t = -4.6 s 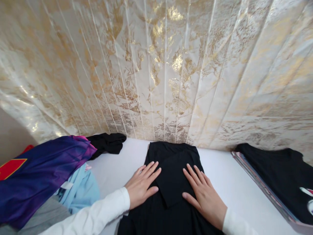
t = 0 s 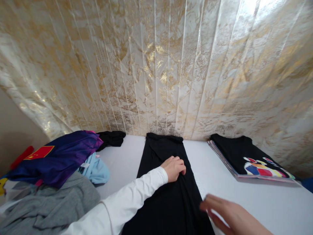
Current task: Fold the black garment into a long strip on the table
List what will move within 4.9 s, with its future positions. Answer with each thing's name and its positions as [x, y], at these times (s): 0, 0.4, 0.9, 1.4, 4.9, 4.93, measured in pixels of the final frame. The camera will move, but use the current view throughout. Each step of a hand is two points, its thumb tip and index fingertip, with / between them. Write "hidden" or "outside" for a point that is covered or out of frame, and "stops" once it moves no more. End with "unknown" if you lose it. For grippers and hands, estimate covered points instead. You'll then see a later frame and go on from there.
plain black garment: [166, 189] [166, 173] [166, 175] stops
left hand: [178, 171]/[183, 174] [190, 207]/[189, 199] [189, 221]/[198, 220] [179, 217]/[189, 212] [185, 186]/[185, 173] [187, 191]/[187, 175]
right hand: [210, 212]/[201, 215] [186, 164]/[179, 158] [187, 161]/[182, 153] [175, 152]/[175, 145] [195, 181]/[187, 170] [194, 175]/[186, 166]

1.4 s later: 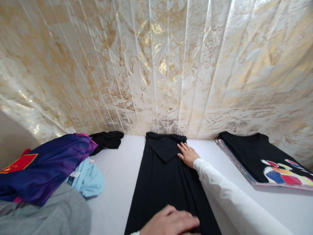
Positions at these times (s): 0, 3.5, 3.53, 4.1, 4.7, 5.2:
plain black garment: [167, 181] [168, 186] [168, 185] [167, 180] [168, 181] [167, 175]
left hand: outside/[199, 234] [193, 199]/[192, 181] [194, 206]/[194, 185] [200, 233]/[212, 223] unknown
right hand: [178, 153]/[178, 145] [205, 193]/[193, 179] [202, 185]/[192, 173] [184, 151]/[181, 144] [180, 162]/[179, 151] [190, 156]/[187, 146]

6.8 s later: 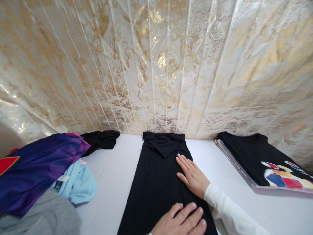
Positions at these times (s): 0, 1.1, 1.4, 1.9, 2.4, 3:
left hand: outside/[204, 223] [191, 184]/[188, 164] [185, 180]/[186, 163] [181, 158]/[176, 158] [184, 158]/[180, 154] [178, 159]/[180, 151]
right hand: [178, 175]/[176, 160] [190, 181]/[188, 163] [193, 174]/[191, 159] [187, 184]/[186, 166] [186, 185]/[187, 166] [186, 186]/[187, 166]

